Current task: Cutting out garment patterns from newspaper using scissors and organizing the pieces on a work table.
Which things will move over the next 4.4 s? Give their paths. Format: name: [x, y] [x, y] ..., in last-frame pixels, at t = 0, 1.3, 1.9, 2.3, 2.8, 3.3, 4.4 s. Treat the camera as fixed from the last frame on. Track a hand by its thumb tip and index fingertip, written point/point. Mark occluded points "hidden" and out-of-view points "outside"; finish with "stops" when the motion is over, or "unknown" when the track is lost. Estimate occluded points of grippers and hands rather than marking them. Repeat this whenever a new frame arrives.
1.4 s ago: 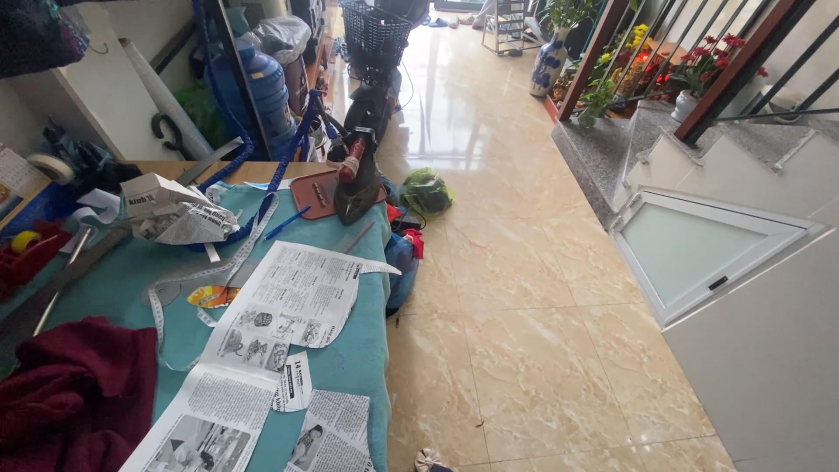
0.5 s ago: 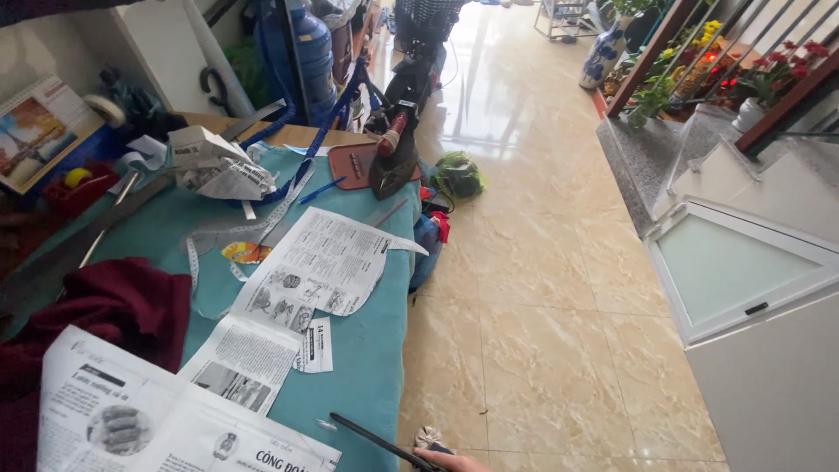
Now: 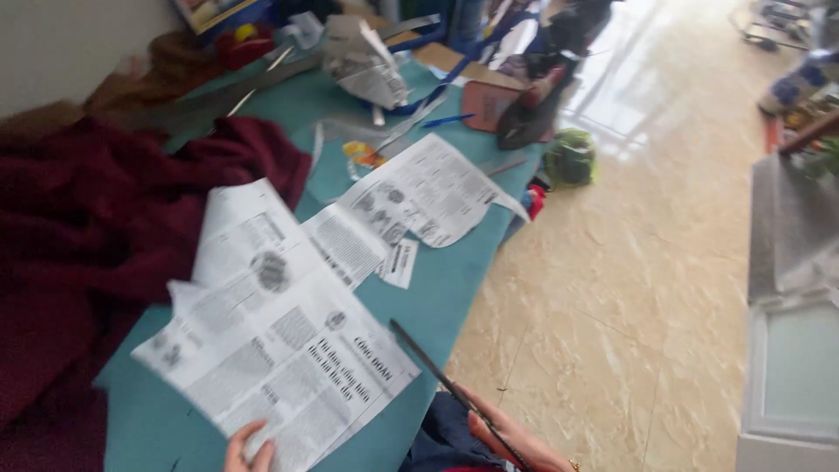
large black tailor's scissors: [459, 393] [451, 414] [444, 413] [441, 411] [446, 414] stops
newspaper sheet with 'Công Đoàn' headline: [282, 334] [321, 298] [322, 298] [322, 298] [329, 300] [353, 314] [352, 314]
left hand: [271, 442]/[262, 425] [349, 396]/[317, 368] [346, 398]/[318, 368] [349, 397]/[318, 368] [353, 403]/[323, 371] [379, 427]/[350, 391] [379, 432]/[351, 394]
right hand: [468, 417]/[452, 388] [470, 430]/[448, 403] [456, 431]/[437, 397] [452, 429]/[433, 396] [461, 432]/[442, 401] [457, 443]/[438, 408] [449, 440]/[432, 404]

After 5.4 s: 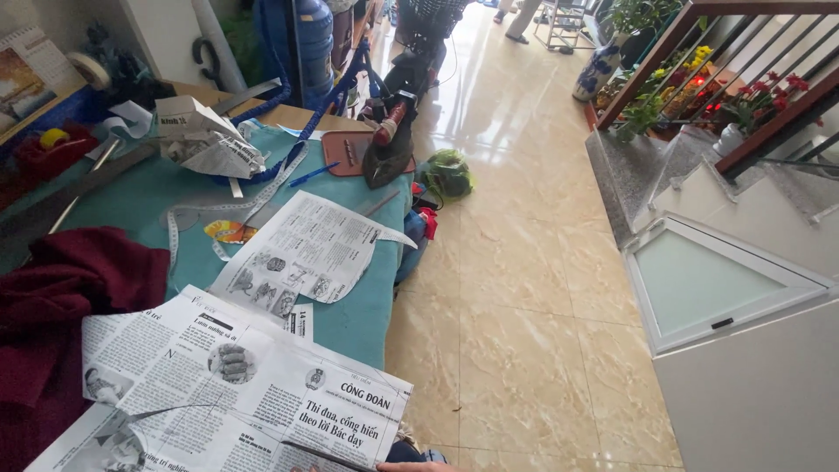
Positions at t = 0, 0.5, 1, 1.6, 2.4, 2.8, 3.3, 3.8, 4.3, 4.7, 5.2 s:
large black tailor's scissors: hidden hidden [383, 470] [386, 470] outside outside [380, 467] [378, 467] [367, 465] [367, 462] [359, 458]

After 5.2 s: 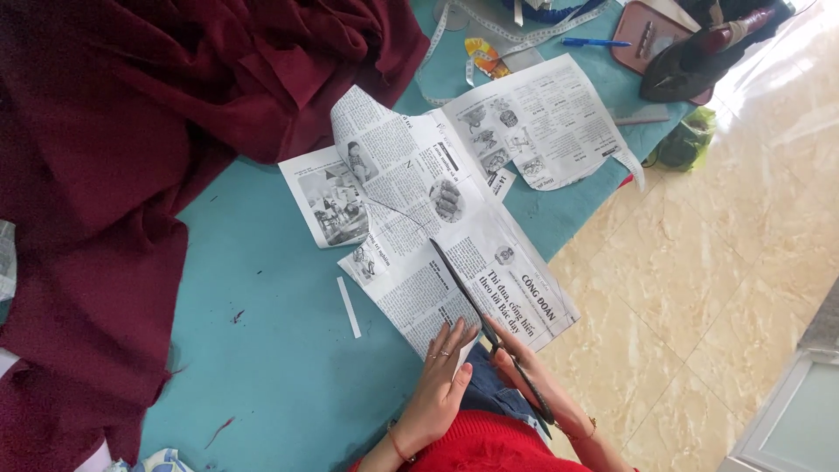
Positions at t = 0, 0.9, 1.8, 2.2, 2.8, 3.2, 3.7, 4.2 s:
large black tailor's scissors: [489, 333] [489, 336] [484, 329] [490, 325] [493, 309] [477, 310] [477, 303] [481, 298]
newspaper sheet with 'Công Đoàn' headline: [443, 239] [438, 260] [437, 259] [436, 256] [434, 254] [417, 264] stops
left hand: [470, 364]/[476, 326] [414, 293]/[397, 258] [412, 291]/[396, 257] [413, 290]/[396, 256] [402, 272]/[384, 245] [380, 286]/[362, 262] stops
right hand: [495, 351]/[483, 317] [508, 374]/[495, 340] [499, 352]/[479, 320] [505, 342]/[485, 311] [512, 319]/[480, 298] [500, 321]/[467, 298] [499, 310]/[464, 292] [498, 306]/[466, 287]

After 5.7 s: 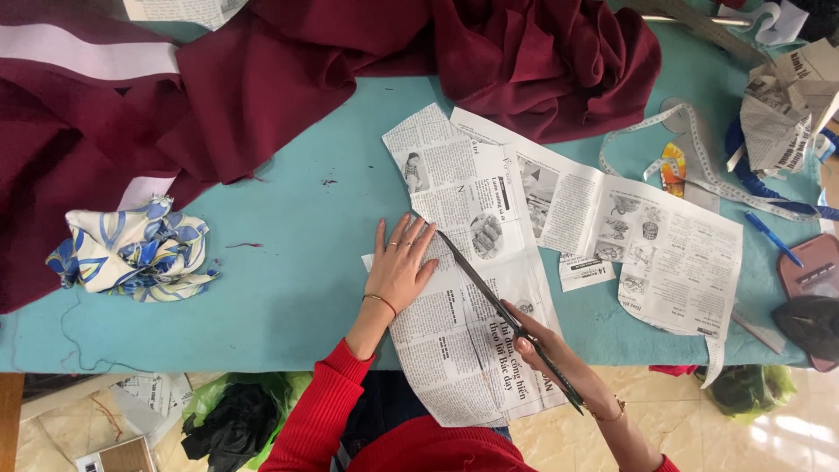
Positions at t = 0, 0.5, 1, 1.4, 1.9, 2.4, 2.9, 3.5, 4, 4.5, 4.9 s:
large black tailor's scissors: [507, 317] [508, 315] [508, 311] [507, 309] [510, 306] [515, 301] [523, 273] [531, 289] [598, 324] [604, 330] [744, 325]
newspaper sheet with 'Công Đoàn' headline: [476, 265] [476, 265] [478, 265] [480, 259] [490, 248] [502, 247] [521, 233] [521, 233] [521, 233] [521, 233] [606, 239]
curved newspaper pattern piece with pointed tip: hidden hidden hidden hidden [437, 332] [436, 330] [441, 318] [441, 318] [429, 318] [391, 194] [391, 194]
left hand: [438, 260]/[435, 224] [438, 261]/[434, 225] [438, 260]/[434, 224] [439, 259]/[428, 217] [439, 258]/[428, 216] [423, 248]/[397, 217] [151, 407]/[121, 437] [303, 298]/[290, 277] [397, 253]/[386, 243] [376, 170]/[349, 141] [590, 247]/[659, 209]
right hand: [515, 344]/[503, 301] [516, 339]/[502, 297] [516, 340]/[501, 297] [517, 339]/[502, 293] [521, 332]/[502, 290] [526, 321]/[507, 282] [536, 298]/[522, 261] [542, 320]/[532, 275] [578, 337]/[589, 337] [591, 358]/[604, 347] [745, 341]/[777, 329]

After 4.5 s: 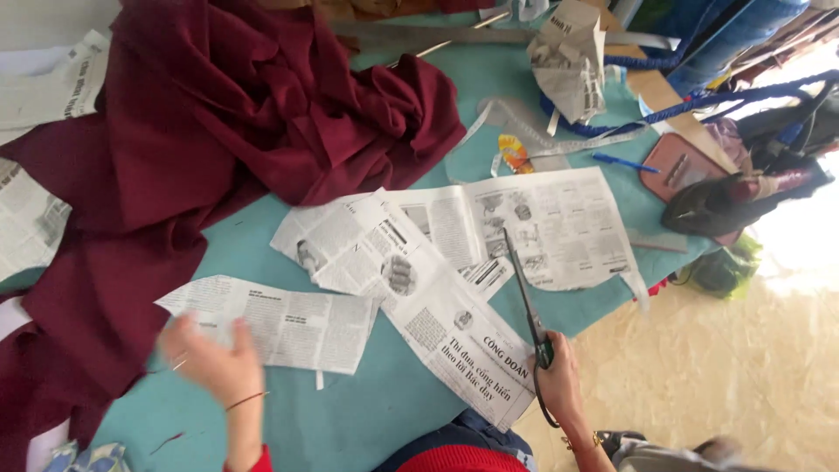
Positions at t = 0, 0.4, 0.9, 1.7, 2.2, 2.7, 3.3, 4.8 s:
large black tailor's scissors: [534, 325] [618, 270] [682, 244] [561, 282] [560, 325] [549, 357] [540, 385] [523, 391]
newspaper sheet with 'Công Đoàn' headline: [417, 288] [487, 249] [547, 237] [440, 264] [450, 273] [450, 278] [462, 285] [457, 283]
left hand: [236, 320]/[191, 315] [476, 264]/[503, 209] [518, 213]/[520, 161] [431, 313]/[386, 289] [558, 394]/[514, 333] [444, 383]/[497, 350] [471, 394]/[473, 353] [449, 390]/[437, 368]
right hand: [535, 357]/[541, 340] [628, 282]/[640, 261] [688, 242]/[701, 225] [562, 309]/[558, 304] [571, 336]/[551, 340] [564, 370]/[540, 372] [564, 403]/[524, 391] [523, 404]/[507, 409]

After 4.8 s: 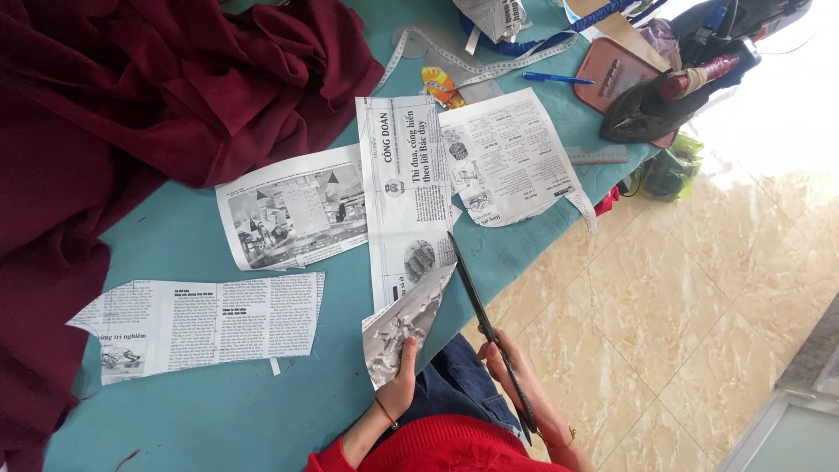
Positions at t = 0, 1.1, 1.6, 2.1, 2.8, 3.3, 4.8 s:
large black tailor's scissors: [488, 330] [483, 331] [478, 326] [481, 322] [480, 318] [478, 316] [470, 321]
newspaper sheet with 'Công Đoàn' headline: [410, 236] [407, 236] [406, 242] [411, 253] [410, 262] [409, 262] [389, 290]
left hand: [417, 344]/[404, 325] [403, 337]/[388, 316] [411, 345]/[393, 320] [413, 356]/[398, 328] [409, 362]/[395, 334] [402, 361]/[403, 356] [330, 379]/[359, 387]
right hand: [488, 343]/[476, 351] [487, 340]/[466, 332] [478, 334]/[469, 348] [476, 332]/[472, 345] [476, 328]/[467, 338] [476, 322]/[467, 338] [476, 329]/[462, 353]

